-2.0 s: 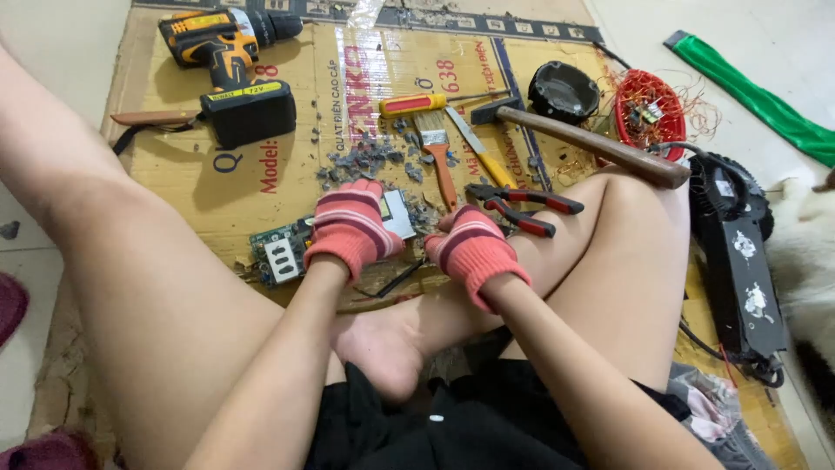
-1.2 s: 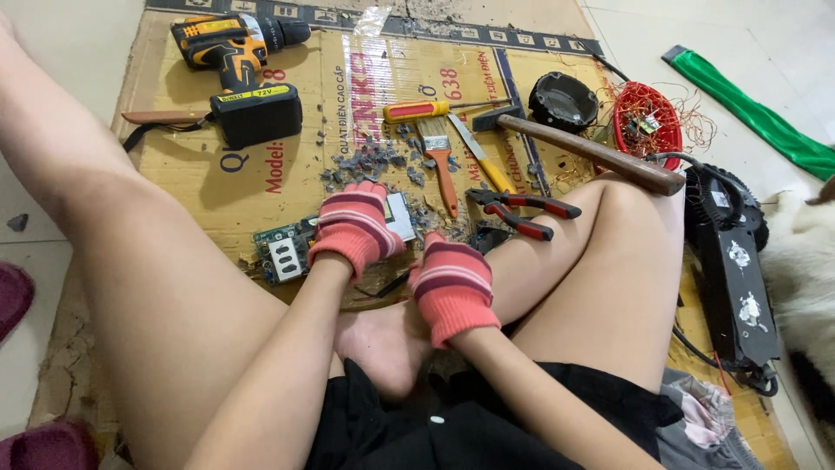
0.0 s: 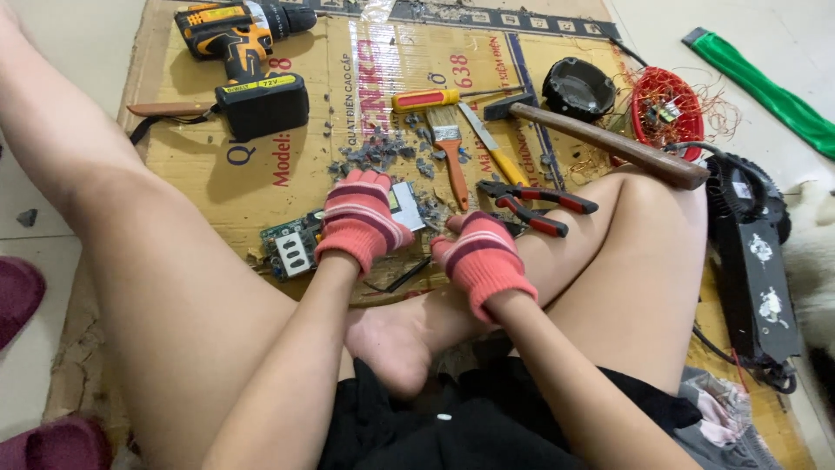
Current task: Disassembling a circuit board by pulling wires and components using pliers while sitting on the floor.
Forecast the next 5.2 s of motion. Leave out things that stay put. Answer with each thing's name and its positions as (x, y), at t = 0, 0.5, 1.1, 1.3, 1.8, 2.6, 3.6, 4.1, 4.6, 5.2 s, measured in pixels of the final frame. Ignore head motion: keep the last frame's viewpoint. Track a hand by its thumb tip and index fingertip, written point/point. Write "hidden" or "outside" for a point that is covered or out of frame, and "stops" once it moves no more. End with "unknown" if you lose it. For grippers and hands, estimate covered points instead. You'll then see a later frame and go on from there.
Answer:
small wooden-handled screwdriver: hidden hidden (450, 233) (451, 232) hidden hidden hidden hidden hidden (469, 221)
left hand: (411, 236)/(387, 187) (414, 233)/(392, 185) (410, 245)/(393, 200) (410, 243)/(394, 201) (412, 242)/(395, 201) (402, 236)/(389, 197) (405, 246)/(390, 209) stops
right hand: (430, 244)/(439, 231) (433, 236)/(444, 221) (445, 239)/(454, 229) (446, 237)/(450, 229) (441, 219)/(446, 210) (400, 263)/(411, 245) (436, 242)/(444, 228) (433, 243)/(442, 227) (431, 241)/(442, 226) (457, 234)/(473, 221)

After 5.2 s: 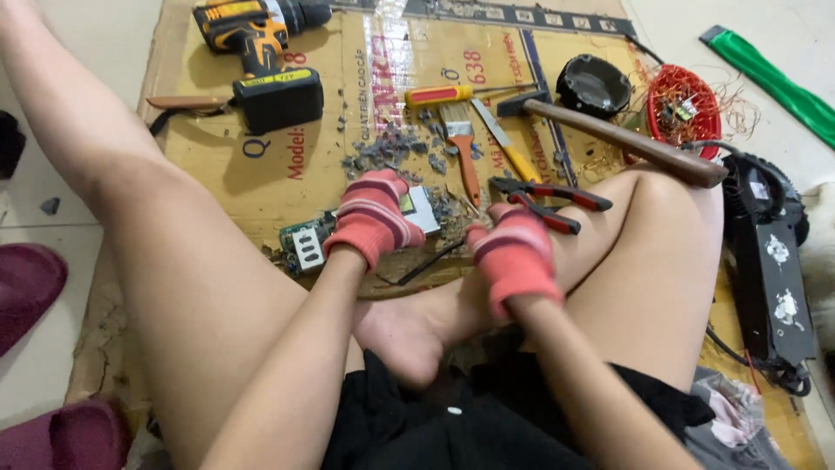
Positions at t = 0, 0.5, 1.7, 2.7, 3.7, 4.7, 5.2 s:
circuit board with metal heat sinks: (357, 231) (356, 234) (359, 235) (366, 228) (378, 222) (443, 158) (391, 184)
small wooden-handled screwdriver: (480, 217) (460, 225) hidden (496, 189) stops
left hand: (420, 238)/(402, 202) (419, 239)/(399, 202) (417, 226)/(397, 188) (409, 236)/(404, 189) (417, 251)/(414, 206) (366, 146)/(330, 161) (431, 189)/(438, 181)
right hand: (467, 230)/(483, 217) (447, 232)/(459, 218) (426, 227)/(438, 207) (439, 210)/(440, 215) (413, 192)/(423, 199) (517, 162)/(493, 188) (451, 171)/(446, 197)

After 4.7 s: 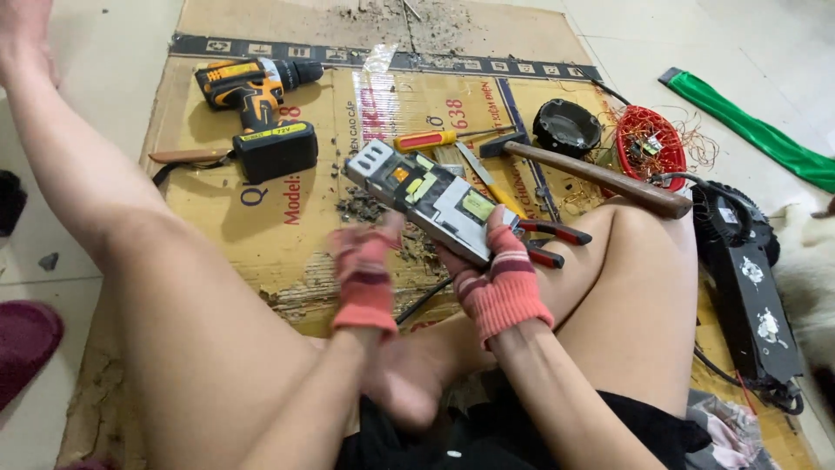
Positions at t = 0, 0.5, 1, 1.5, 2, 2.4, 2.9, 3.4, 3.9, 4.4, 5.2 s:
circuit board with metal heat sinks: (431, 201) (382, 226) (353, 200) (366, 200) (369, 204) (363, 205) (362, 201) (356, 200) (358, 199) (354, 198) (331, 196)
red and black pliers: (535, 239) (535, 239) (535, 239) (535, 239) (535, 239) (535, 239) (567, 239) (514, 265) (516, 272) (487, 284) (469, 285)
left hand: (358, 194)/(324, 208) (421, 229)/(427, 221) (376, 199)/(387, 190) (386, 198)/(393, 185) (394, 204)/(397, 191) (384, 201)/(388, 187) (402, 224)/(400, 197) (406, 205)/(396, 179) (409, 202)/(395, 179) (408, 204)/(389, 180) (367, 211)/(360, 184)
right hand: (499, 204)/(479, 227) (438, 213)/(435, 236) (496, 275)/(526, 252) (511, 254)/(523, 247) (507, 254)/(520, 247) (508, 256)/(520, 250) (509, 260)/(518, 257) (472, 254)/(470, 258) (463, 272)/(488, 287) (445, 282)/(452, 294) (434, 292)/(430, 297)

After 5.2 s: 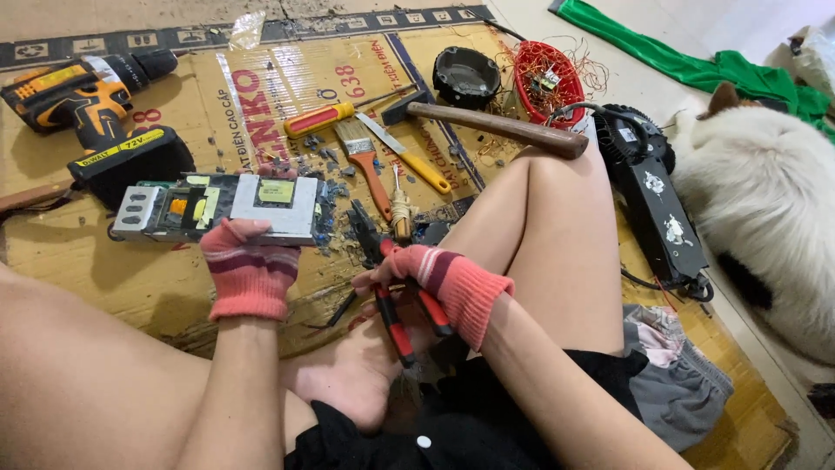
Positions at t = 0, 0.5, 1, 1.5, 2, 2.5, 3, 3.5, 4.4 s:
circuit board with metal heat sinks: (222, 209) (232, 209) (217, 201) (236, 184) (216, 206) (214, 205) (209, 208) (225, 222) (235, 218)
red and black pliers: (389, 274) (416, 267) (377, 288) (373, 289) (371, 285) (369, 289) (364, 288) (401, 254) (389, 272)
left hand: (267, 216)/(256, 186) (267, 220)/(258, 181) (276, 214)/(264, 187) (301, 227)/(290, 210) (282, 220)/(260, 210) (262, 232)/(251, 218) (259, 226)/(250, 215) (263, 220)/(250, 215) (278, 231)/(280, 206)
right hand: (365, 284)/(365, 288) (399, 294)/(402, 296) (389, 323)/(387, 341) (371, 316)/(376, 322) (365, 313)/(364, 326) (361, 321)/(354, 323) (373, 325)/(358, 330) (418, 288)/(408, 276) (410, 311)/(418, 287)

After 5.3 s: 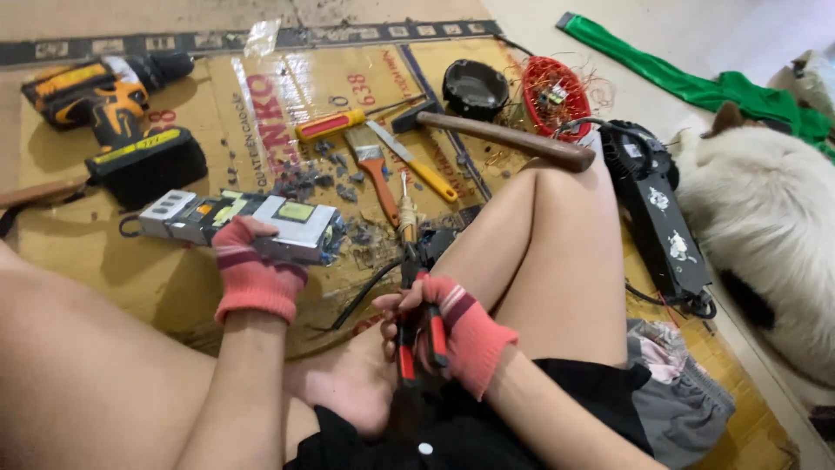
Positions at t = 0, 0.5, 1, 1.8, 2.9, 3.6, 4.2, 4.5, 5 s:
circuit board with metal heat sinks: (237, 222) (250, 223) (266, 227) (254, 226) (234, 213) (222, 195) (228, 186) (217, 188) (221, 215)
red and black pliers: (415, 307) (412, 304) (413, 302) (412, 302) (386, 319) (375, 318) (351, 301) (359, 295) (398, 247)
left hand: (260, 244)/(258, 230) (277, 230)/(285, 206) (277, 234)/(281, 213) (265, 230)/(267, 214) (230, 211)/(241, 229) (284, 209)/(256, 180) (294, 242)/(287, 239) (294, 235)/(291, 237) (276, 232)/(254, 227)
right hand: (406, 308)/(377, 304) (398, 314)/(381, 310) (400, 309)/(395, 308) (401, 305)/(394, 306) (385, 362)/(354, 362) (377, 365)/(376, 364) (355, 336)/(360, 345) (368, 330)/(374, 344) (397, 279)/(409, 290)

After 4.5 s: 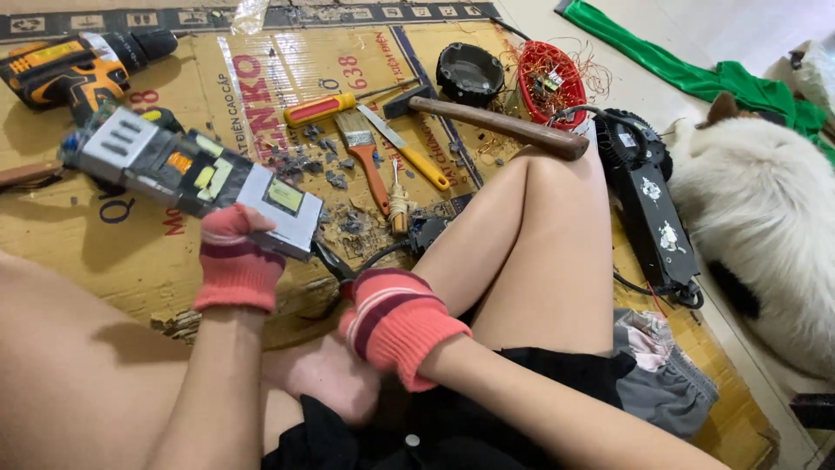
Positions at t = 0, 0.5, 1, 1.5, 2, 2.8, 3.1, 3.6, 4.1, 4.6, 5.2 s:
circuit board with metal heat sinks: (202, 176) (205, 204) (219, 206) (236, 207) (230, 215) (246, 210) (258, 211) (254, 217) (253, 234) (252, 228) (263, 220)
red and black pliers: (350, 285) (392, 234) (402, 235) stops
left hand: (284, 225)/(280, 226) (263, 221)/(240, 216) (257, 215)/(246, 199) (278, 191)/(263, 211) (265, 214)/(243, 228) (284, 227)/(275, 219) (288, 223)/(276, 218) (274, 232)/(279, 213) (272, 236)/(281, 209) (269, 221)/(291, 217) (330, 243)/(339, 247)
right hand: (359, 320)/(365, 334) (388, 269)/(400, 280) (314, 235)/(324, 251) (314, 259)/(332, 258) (322, 255)/(325, 270) (339, 267)/(334, 280) (345, 270)/(334, 280) (337, 263)/(334, 280) (311, 239)/(326, 261) (322, 229)/(322, 249) (326, 201)/(342, 213)

